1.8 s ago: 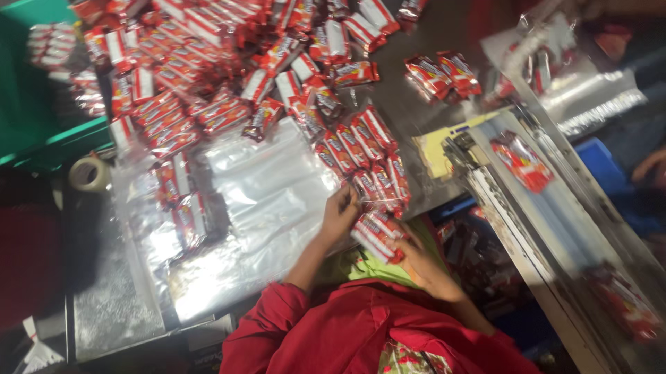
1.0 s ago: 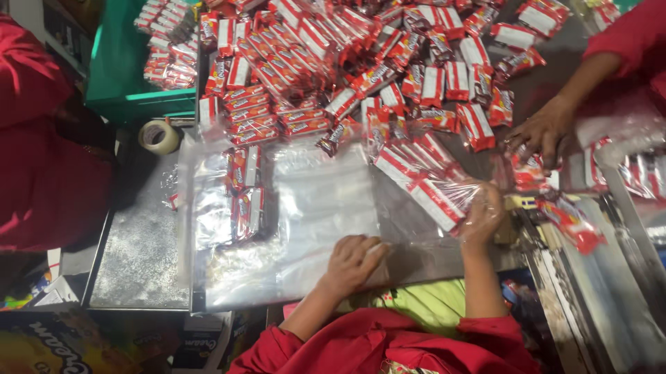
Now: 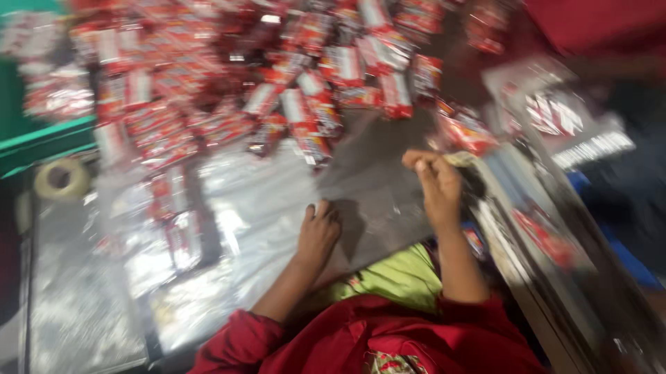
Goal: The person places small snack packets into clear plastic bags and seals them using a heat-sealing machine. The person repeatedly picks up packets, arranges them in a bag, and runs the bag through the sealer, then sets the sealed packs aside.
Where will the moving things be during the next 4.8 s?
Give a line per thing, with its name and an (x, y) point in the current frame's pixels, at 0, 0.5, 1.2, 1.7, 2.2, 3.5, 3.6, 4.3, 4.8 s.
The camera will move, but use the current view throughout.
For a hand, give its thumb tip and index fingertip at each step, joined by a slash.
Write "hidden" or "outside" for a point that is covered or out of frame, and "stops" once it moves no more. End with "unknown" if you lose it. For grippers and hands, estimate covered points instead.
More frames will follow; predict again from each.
clear plastic bag for snack packets: (349, 177) (380, 178) (381, 172) (380, 187) (377, 188) (377, 183) (372, 184) (378, 185) (382, 182)
bunch of red snack packets: hidden (525, 205) (530, 203) (356, 207) (387, 201) (386, 189) (381, 177) (390, 174) (391, 171)
bunch of red snack packets: hidden hidden hidden hidden hidden (376, 249) (374, 218) (355, 189) (357, 187)
bunch of red snack packets: hidden hidden hidden hidden hidden hidden hidden (515, 185) (573, 226)
left hand: (333, 225)/(333, 219) (347, 202)/(351, 198) (372, 230)/(381, 221) (386, 238)/(393, 226) (385, 243)/(371, 226) (353, 210)/(354, 216) (372, 236)/(368, 238) (363, 224)/(374, 211) (376, 221)/(375, 218)
right hand: (418, 159)/(408, 154) (521, 225)/(543, 197) (505, 234)/(570, 194) (385, 244)/(388, 233) (387, 222)/(395, 209) (395, 255)/(387, 238) (385, 225)/(378, 217) (515, 197)/(536, 166) (547, 247)/(619, 210)

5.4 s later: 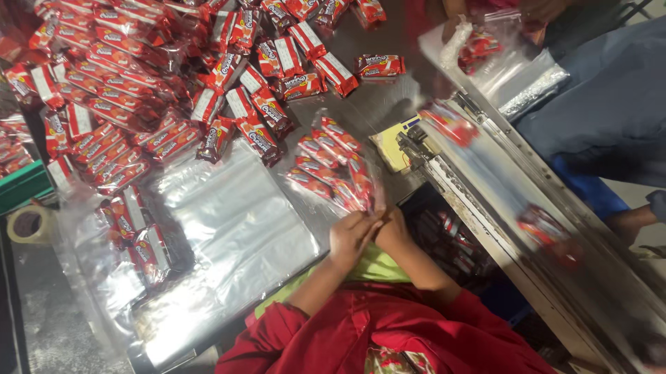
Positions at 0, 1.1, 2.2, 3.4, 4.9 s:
clear plastic bag for snack packets: (333, 168) (328, 164) (261, 71) hidden hidden
clear plastic bag for snack packets: hidden hidden hidden (295, 192) (321, 178)
bunch of red snack packets: (312, 177) (297, 171) hidden hidden hidden
bunch of red snack packets: hidden hidden hidden (476, 167) (327, 191)
left hand: (375, 227)/(375, 219) (347, 211)/(337, 211) (286, 253)/(283, 238) (296, 213)/(285, 217) (352, 218)/(349, 201)
right hand: (361, 211)/(376, 176) (461, 216)/(466, 173) (303, 63)/(298, 54) (481, 166)/(485, 145) (354, 210)/(347, 195)

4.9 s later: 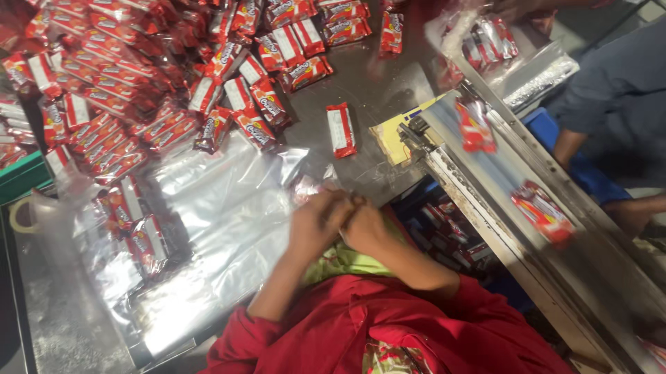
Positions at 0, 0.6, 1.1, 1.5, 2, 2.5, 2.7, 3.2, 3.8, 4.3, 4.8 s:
clear plastic bag for snack packets: (302, 177) (316, 173) (318, 173) (325, 172) (312, 177) (316, 170) (322, 168) (320, 168) (329, 167) (320, 165) (319, 165)
bunch of red snack packets: (310, 190) (323, 176) (323, 174) (333, 175) (311, 156) (323, 144) (327, 145) (326, 146) (318, 142) (310, 139) (309, 140)
bunch of red snack packets: hidden hidden (436, 119) (449, 155) (310, 196) (292, 169) (296, 168) (297, 167) (303, 175) (290, 170) (288, 172)
bunch of red snack packets: hidden hidden hidden hidden hidden hidden (425, 104) (490, 144) (351, 181) stops
bunch of red snack packets: hidden hidden hidden hidden hidden hidden hidden hidden hidden (512, 178) (457, 208)
left hand: (334, 219)/(330, 201) (334, 221)/(320, 211) (335, 223)/(321, 216) (325, 207)/(321, 210) (330, 225)/(325, 217) (314, 216)/(307, 197) (316, 213)/(316, 198) (316, 202)/(316, 201) (363, 230)/(362, 219) (348, 220)/(334, 213) (336, 216)/(332, 213)
right hand: (338, 209)/(332, 193) (351, 243)/(349, 226) (435, 131)/(440, 95) (450, 185)/(462, 140) (334, 218)/(350, 183) (369, 224)/(354, 218) (435, 121)/(441, 89) (480, 167)/(527, 114) (350, 211)/(375, 169) (473, 166)/(505, 132) (450, 242)/(455, 198)

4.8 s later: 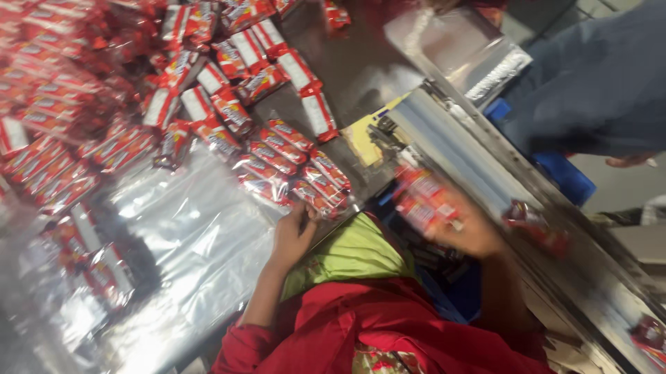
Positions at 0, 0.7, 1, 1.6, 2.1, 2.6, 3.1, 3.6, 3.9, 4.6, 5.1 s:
clear plastic bag for snack packets: (291, 169) (281, 168) (258, 131) (294, 77) stops
clear plastic bag for snack packets: hidden hidden hidden (244, 194) (272, 172) (276, 168) (265, 176) (293, 174) (296, 166) (295, 172) (302, 160)
bunch of red snack packets: (279, 145) (261, 141) hidden hidden hidden hidden hidden hidden hidden hidden hidden
bunch of red snack packets: (260, 179) (247, 173) hidden hidden hidden hidden hidden hidden hidden hidden hidden
bunch of red snack packets: (322, 184) (310, 165) hidden hidden hidden hidden hidden hidden hidden hidden hidden
bunch of red snack packets: (427, 201) (298, 202) hidden hidden hidden hidden hidden hidden hidden hidden hidden
bunch of red snack packets: hidden hidden hidden (419, 100) (473, 153) (434, 154) (267, 192) (306, 177) (297, 170) (300, 173) (306, 140)
bunch of red snack packets: hidden hidden hidden hidden hidden hidden hidden hidden hidden (399, 191) (284, 174)
left hand: (312, 219)/(308, 216) (299, 236)/(291, 227) (291, 265)/(292, 249) (276, 235)/(272, 233) (297, 222)/(296, 215) (309, 218)/(311, 204) (292, 200)/(293, 193) (293, 211)/(296, 213) (316, 203)/(301, 204) (299, 203)/(294, 208) (310, 212)/(309, 211)
right hand: (423, 233)/(425, 190) (309, 225)/(318, 192) (276, 171)/(263, 150) (403, 147)/(411, 120) (460, 176)/(476, 140) (425, 186)/(457, 137) (311, 223)/(304, 208) (313, 200)/(331, 164) (328, 245)/(326, 221) (399, 206)/(391, 176) (311, 231)/(302, 208)

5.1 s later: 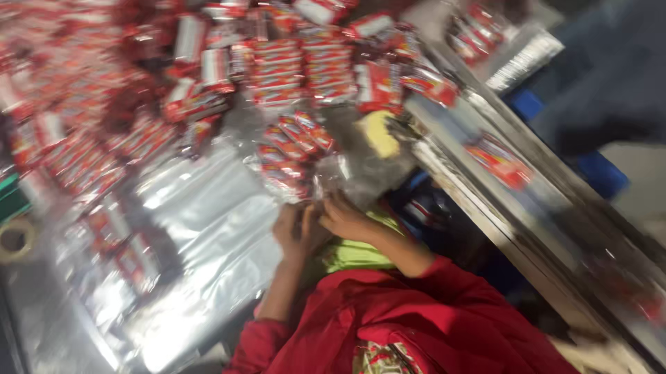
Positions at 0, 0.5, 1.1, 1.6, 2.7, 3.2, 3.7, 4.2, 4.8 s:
clear plastic bag for snack packets: (300, 156) (301, 161) (298, 166) (309, 168) (290, 156) (233, 89) (243, 95) stops
bunch of red snack packets: (304, 135) (298, 145) (292, 147) (298, 139) (285, 134) hidden hidden hidden hidden
bunch of red snack packets: (283, 171) (274, 175) (271, 176) (277, 166) (266, 167) hidden hidden hidden hidden
bunch of red snack packets: hidden (489, 160) (494, 169) (336, 177) (325, 172) hidden hidden hidden hidden
bunch of red snack packets: hidden hidden hidden hidden hidden hidden (449, 117) (472, 128) (301, 195)
left hand: (312, 209)/(310, 208) (324, 212)/(318, 207) (306, 204)/(304, 207) (347, 223)/(337, 215) (305, 208)/(304, 210) (308, 231)/(309, 216) (311, 224)/(307, 208) (316, 213)/(309, 212) (309, 209)/(304, 202)
right hand: (315, 227)/(305, 204) (484, 182)/(498, 146) (485, 210)/(524, 154) (334, 200)/(339, 172) (348, 226)/(345, 207) (264, 109)/(272, 91) (450, 131)/(458, 96) (464, 170)/(499, 107) (336, 219)/(326, 211)

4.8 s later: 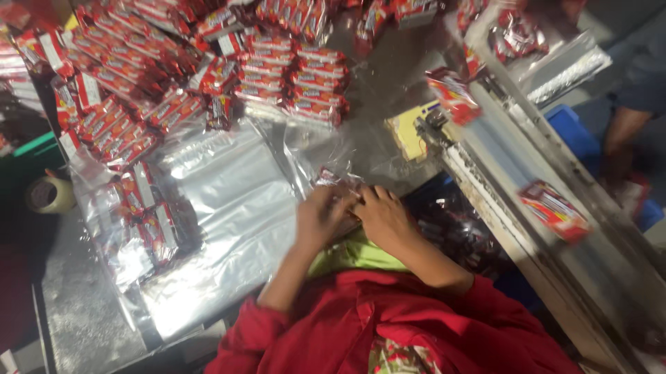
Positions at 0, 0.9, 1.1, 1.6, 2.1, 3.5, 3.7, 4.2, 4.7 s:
clear plastic bag for snack packets: (325, 166) (344, 164) (339, 165) (342, 160) (328, 161) (329, 155) (328, 162) (323, 161) (337, 158)
bunch of red snack packets: (335, 184) (350, 166) (346, 167) (345, 142) (330, 144) (320, 123) (317, 134) (313, 132) (324, 131)
bunch of red snack packets: hidden (427, 83) (448, 87) (342, 182) (311, 180) (303, 166) (300, 173) (298, 168) (307, 165)
bunch of red snack packets: hidden hidden hidden hidden (491, 121) (361, 173) (356, 182) (354, 179) (367, 169)
left hand: (343, 199)/(340, 191) (354, 204)/(343, 194) (351, 205)/(340, 194) (360, 216)/(359, 212) (346, 217)/(357, 198) (361, 216)/(348, 205) (351, 219)/(336, 212) (330, 196)/(329, 197) (360, 206)/(348, 194)
right hand: (365, 213)/(357, 204) (436, 88)/(440, 52) (452, 122)/(461, 71) (365, 205)/(364, 192) (469, 134)/(489, 101) (362, 183)/(371, 156) (359, 207)/(372, 167) (358, 206)/(383, 168) (458, 141)/(483, 119)

